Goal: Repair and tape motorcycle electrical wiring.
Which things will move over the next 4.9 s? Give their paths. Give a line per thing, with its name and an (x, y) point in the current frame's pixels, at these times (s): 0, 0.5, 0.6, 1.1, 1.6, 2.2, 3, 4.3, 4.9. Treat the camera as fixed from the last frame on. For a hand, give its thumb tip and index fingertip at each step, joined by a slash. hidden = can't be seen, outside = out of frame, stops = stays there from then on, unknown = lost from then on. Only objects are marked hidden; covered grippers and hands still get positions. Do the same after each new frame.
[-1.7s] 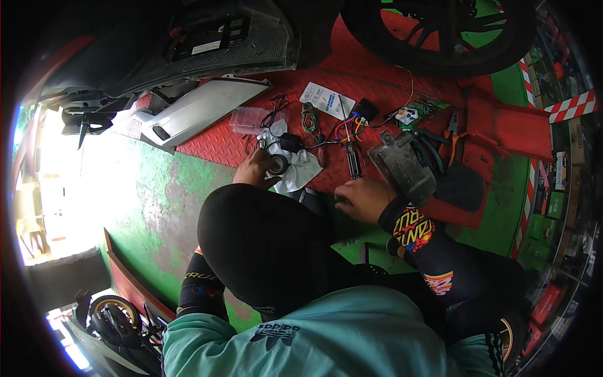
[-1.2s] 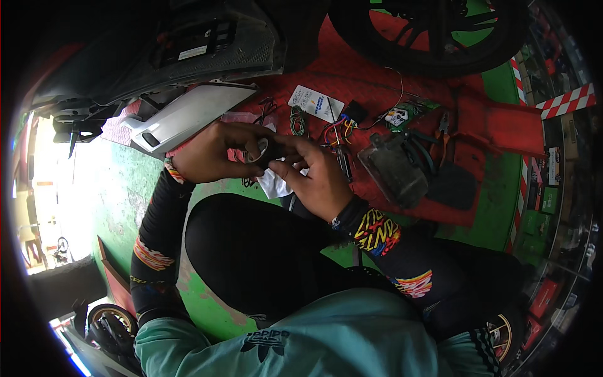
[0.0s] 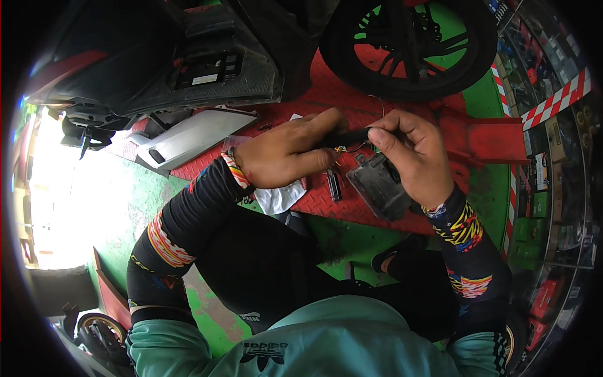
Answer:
roll of black electrical tape: (325, 142) (301, 128) (303, 134) hidden hidden hidden (277, 193) stops
left hand: (329, 155)/(341, 135) (315, 142)/(319, 131) (317, 144)/(319, 134) (330, 169)/(322, 157) (305, 308)/(318, 297) (282, 200)/(282, 180) (317, 165)/(320, 158) (310, 165)/(312, 164) (312, 162)/(314, 167)
right hand: (372, 134)/(375, 137) (366, 136)/(364, 133) (365, 127)/(372, 105) (333, 169)/(329, 161) (370, 315)/(354, 311) (355, 178)/(347, 178) (333, 177)/(328, 176) (318, 162)/(313, 168) (321, 163)/(320, 163)

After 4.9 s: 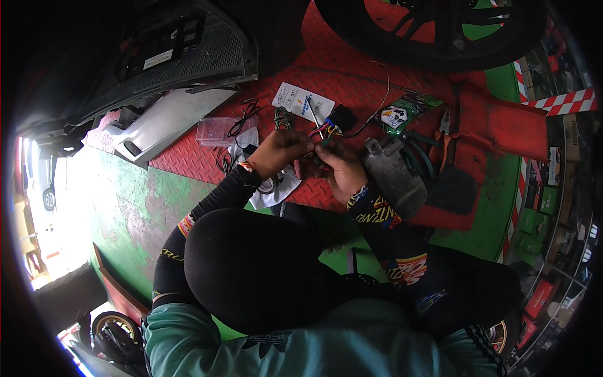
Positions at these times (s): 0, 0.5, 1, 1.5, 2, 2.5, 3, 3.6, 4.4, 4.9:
left hand: (309, 146)/(311, 150) (311, 147)/(311, 148) (314, 153)/(313, 151) (310, 146)/(312, 142) (314, 148)/(313, 143) (312, 150)/(314, 143) (311, 154)/(315, 134) (314, 150)/(313, 148) (313, 163)/(315, 153) (320, 151)/(319, 153)

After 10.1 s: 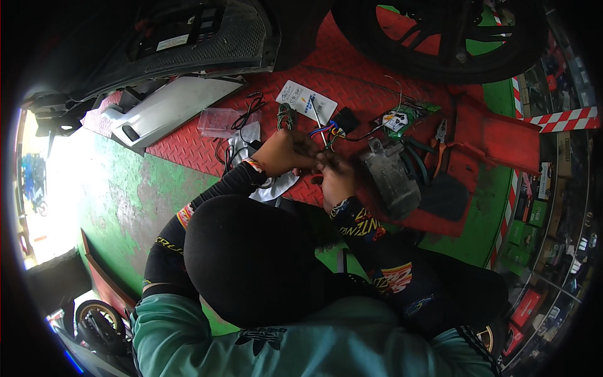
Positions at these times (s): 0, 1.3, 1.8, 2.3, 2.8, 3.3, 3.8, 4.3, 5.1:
left hand: (317, 160)/(315, 155) (313, 159)/(317, 152) (311, 146)/(312, 148) (316, 158)/(315, 158) (314, 157)/(309, 152) (313, 157)/(312, 154) (312, 154)/(313, 153) (308, 154)/(312, 152) (300, 141)/(299, 132)

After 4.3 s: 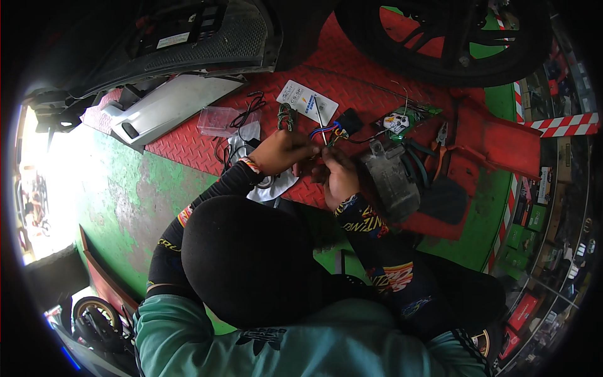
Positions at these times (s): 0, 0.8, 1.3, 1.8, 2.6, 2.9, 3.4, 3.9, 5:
roll of black electrical tape: (266, 181) (266, 181) (266, 181) (265, 175) (285, 156) (293, 175) (272, 177) (264, 167) hidden
left hand: (309, 154)/(313, 152) (302, 140)/(300, 132) (304, 159)/(307, 141) (264, 166)/(263, 152) (271, 161)/(276, 118) (270, 168)/(271, 149) (258, 170)/(259, 165) (259, 163)/(261, 159) (310, 148)/(311, 137)
right hand: (326, 150)/(320, 149) (318, 162)/(317, 164) (282, 192)/(278, 179) (274, 187)/(269, 183) (261, 178)/(281, 136) (273, 189)/(285, 146) (277, 184)/(278, 165) (285, 179)/(283, 166) (339, 156)/(337, 159)

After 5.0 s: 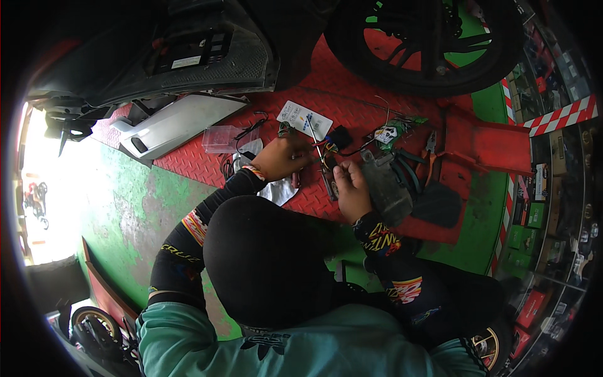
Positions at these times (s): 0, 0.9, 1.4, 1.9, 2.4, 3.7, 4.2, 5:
left hand: (308, 161)/(309, 152) (303, 158)/(305, 154) (303, 158)/(305, 156) (303, 164)/(306, 158) (303, 164)/(307, 158) (309, 165)/(307, 161) (309, 167)/(309, 158) (312, 176)/(311, 167)
right hand: (335, 168)/(333, 171) (313, 158)/(310, 162) (315, 160)/(312, 162) (314, 158)/(313, 161) (312, 159)/(311, 165) (315, 162)/(316, 160) (319, 163)/(321, 158) (307, 156)/(315, 143)

